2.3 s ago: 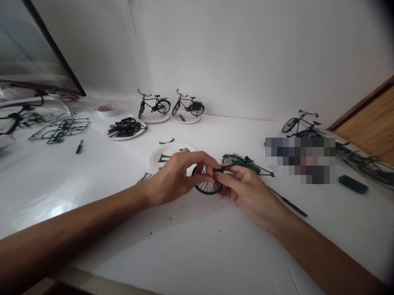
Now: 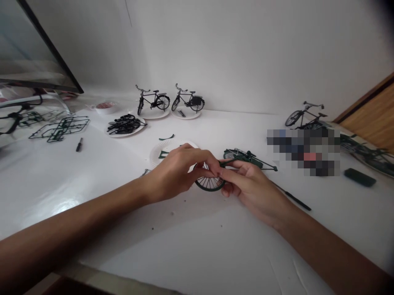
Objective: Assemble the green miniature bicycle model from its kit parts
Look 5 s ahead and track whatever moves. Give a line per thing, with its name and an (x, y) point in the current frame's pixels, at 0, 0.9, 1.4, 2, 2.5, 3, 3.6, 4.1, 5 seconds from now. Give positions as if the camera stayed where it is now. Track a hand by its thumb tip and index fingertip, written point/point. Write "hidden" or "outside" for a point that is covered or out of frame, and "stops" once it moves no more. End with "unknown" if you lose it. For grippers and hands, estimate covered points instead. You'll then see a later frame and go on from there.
green front wheel with fork: (210, 175) (212, 178) (213, 185) (212, 180) (213, 192) (222, 183) (192, 140) (192, 137) (206, 160)
green bicycle frame with rear wheel: (244, 157) (244, 157) (244, 157) (244, 157) (244, 157) (244, 157) (245, 161) (255, 153) (237, 204)
left hand: (215, 172)/(219, 174) (217, 176)/(219, 173) (217, 179)/(220, 181) (216, 178)/(218, 175) (215, 183)/(218, 191) (218, 200)/(230, 180) (198, 138)/(192, 136) (198, 134)/(192, 131) (211, 148)/(205, 144)
right hand: (215, 166)/(215, 166) (217, 168)/(216, 169) (216, 173)/(216, 171) (217, 169)/(216, 168) (215, 181)/(214, 175) (225, 168)/(220, 168) (281, 173)/(268, 164) (306, 139)/(289, 138) (251, 162)/(237, 167)

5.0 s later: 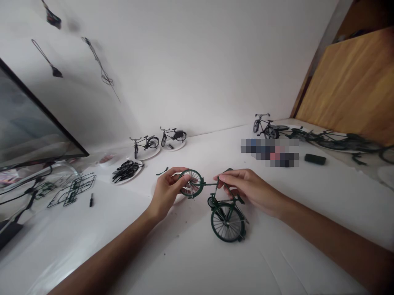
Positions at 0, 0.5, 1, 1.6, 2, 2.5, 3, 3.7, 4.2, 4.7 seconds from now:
green front wheel with fork: (191, 184) (189, 182) (194, 187) (208, 200) (205, 204) (200, 206) (198, 211) (198, 211) (203, 203) (205, 210)
green bicycle frame with rear wheel: (226, 211) (226, 214) (220, 224) (240, 201) (234, 195) (225, 200) (222, 203) (217, 212) (217, 206) (227, 201)
left hand: (191, 174)/(189, 171) (188, 172)/(186, 169) (192, 177)/(191, 174) (208, 196)/(211, 195) (207, 202)/(210, 196) (157, 188)/(160, 188) (175, 190)/(183, 187) (209, 192)/(213, 189) (208, 189)/(210, 188) (209, 189)/(207, 186)
right hand: (219, 176)/(214, 181) (218, 178)/(216, 188) (212, 186)/(210, 189) (220, 186)/(222, 170) (217, 195)/(213, 180) (216, 193)/(218, 197) (207, 200)/(213, 199) (212, 196)/(212, 199) (214, 190)/(216, 197) (211, 195)/(207, 186)

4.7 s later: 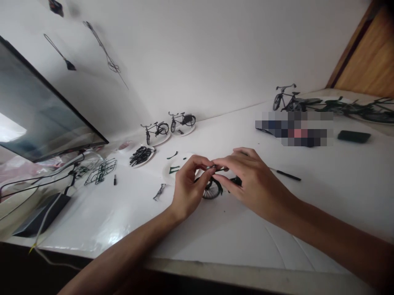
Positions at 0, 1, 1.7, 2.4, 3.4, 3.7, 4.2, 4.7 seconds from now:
green front wheel with fork: (211, 188) (213, 204) (212, 192) (210, 193) (177, 204) (190, 202) (209, 185) (212, 186)
green bicycle frame with rear wheel: (235, 182) (238, 189) (237, 183) (243, 182) (226, 220) (232, 212) (252, 194) (255, 193)
small silver headlamp piece: (212, 167) (218, 162) (216, 160) (228, 159) (191, 180) (205, 175) (237, 163) (232, 156)
left hand: (215, 169)/(213, 166) (217, 178)/(213, 164) (219, 175)/(218, 175) (218, 177)/(216, 177) (189, 203)/(193, 200) (197, 195)/(199, 192) (223, 179)/(223, 174) (225, 175)/(222, 173)
right hand: (217, 175)/(213, 166) (224, 167)/(224, 170) (226, 162)/(219, 163) (230, 155)/(231, 158) (198, 178)/(199, 186) (205, 182)/(204, 188) (240, 167)/(237, 164) (231, 156)/(226, 153)

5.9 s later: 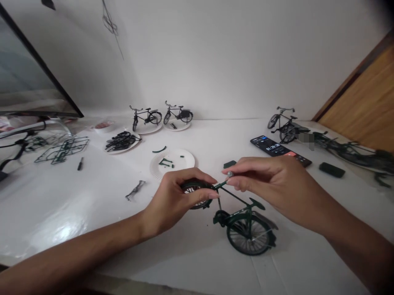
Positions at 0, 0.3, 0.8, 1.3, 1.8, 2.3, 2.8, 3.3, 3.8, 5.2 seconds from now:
green front wheel with fork: (196, 194) (193, 189) (191, 236) (193, 224) (195, 190) (188, 177) (187, 179) (190, 183) (190, 183) (185, 188)
green bicycle frame with rear wheel: (243, 224) (233, 227) (246, 244) (237, 253) (233, 230) (219, 218) (220, 222) (221, 232) (222, 230) (224, 190)
small silver headlamp piece: (229, 174) (225, 172) (220, 178) (216, 188) (222, 175) (223, 171) (221, 174) (220, 176) (219, 175) hidden
left hand: (220, 194)/(216, 184) (214, 177)/(208, 176) (208, 176)/(207, 183) (195, 249)/(200, 210) (206, 197)/(200, 201) (199, 176)/(196, 181) (202, 179)/(200, 189) (205, 184)/(204, 191) (207, 184)/(204, 192) (153, 152)/(154, 154)
right hand: (227, 180)/(224, 177) (224, 176)/(223, 184) (218, 183)/(216, 186) (215, 190)/(215, 200) (225, 171)/(220, 180) (225, 171)/(220, 176) (221, 176)/(218, 181) (215, 179)/(216, 194) (215, 177)/(217, 192) (220, 186)/(215, 184)

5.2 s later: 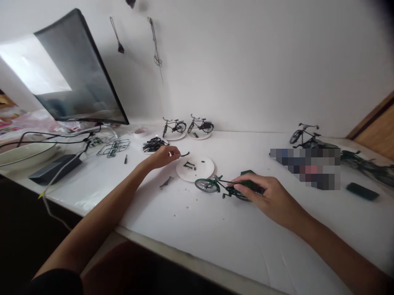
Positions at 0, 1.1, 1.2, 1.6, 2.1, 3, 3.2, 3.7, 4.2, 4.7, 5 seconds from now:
green front wheel with fork: (207, 185) (204, 197) (204, 197) (208, 191) (207, 192) (194, 210) (204, 212) (208, 206) (210, 208) (210, 206) (210, 205)
green bicycle frame with rear wheel: (239, 191) (242, 213) (242, 212) (243, 205) (242, 206) (230, 238) (239, 242) (237, 246) (242, 255) (244, 250) (243, 248)
silver miniature handlebar: (166, 183) (174, 170) (187, 165) (233, 170) (242, 178) (238, 184) (235, 186) (240, 184) (239, 199) (236, 194) (238, 193)
left hand: (180, 156)/(180, 158) (182, 172)/(184, 173) (197, 168)/(201, 166) (239, 175)/(248, 175) (231, 183)/(224, 177) (220, 206)/(213, 199) (226, 205)/(223, 197) (230, 208)/(234, 193) (225, 211)/(234, 198) (228, 208)/(234, 195) (228, 206)/(233, 194)
right hand: (236, 186)/(232, 185) (231, 190)/(230, 191) (232, 190)/(230, 189) (238, 180)/(238, 172) (242, 184)/(239, 180) (237, 190)/(237, 189) (235, 191)/(233, 189) (241, 189)/(234, 187) (239, 206)/(232, 200) (238, 201)/(231, 196) (239, 201)/(232, 195)

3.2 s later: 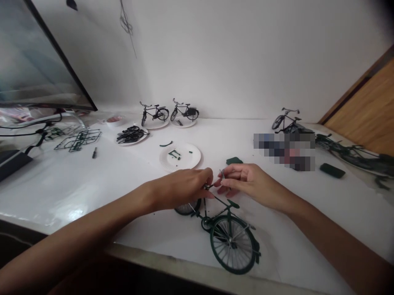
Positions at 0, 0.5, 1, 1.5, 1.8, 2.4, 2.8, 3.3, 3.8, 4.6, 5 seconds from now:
green front wheel with fork: (187, 206) (192, 200) (194, 202) (194, 200) (193, 198) (195, 194) (201, 176) (203, 169) (206, 164) (205, 158) (203, 159)
green bicycle frame with rear wheel: (225, 233) (223, 238) (228, 246) (231, 241) (229, 238) (233, 228) (230, 211) (228, 209) (237, 194) (235, 186) (233, 186)
silver miniature handlebar: (221, 175) (226, 172) (226, 188) (222, 182) (225, 181) (223, 175) (230, 165) (235, 166) (233, 155) (239, 147) (233, 150)
left hand: (212, 196)/(209, 188) (216, 199)/(220, 182) (211, 202)/(220, 188) (214, 199)/(220, 184) (213, 197)/(219, 183) (215, 189)/(218, 178) (215, 167)/(219, 171) (222, 172)/(219, 181) (222, 165)/(218, 170) (221, 158)/(219, 162) (221, 158)/(220, 163)
right hand: (221, 180)/(219, 178) (228, 177)/(221, 176) (226, 196)/(218, 190) (224, 190)/(217, 185) (225, 190)/(218, 184) (221, 183)/(220, 181) (228, 172)/(228, 166) (232, 170)/(235, 166) (231, 158)/(230, 156) (237, 147)/(235, 144) (234, 149)/(232, 147)

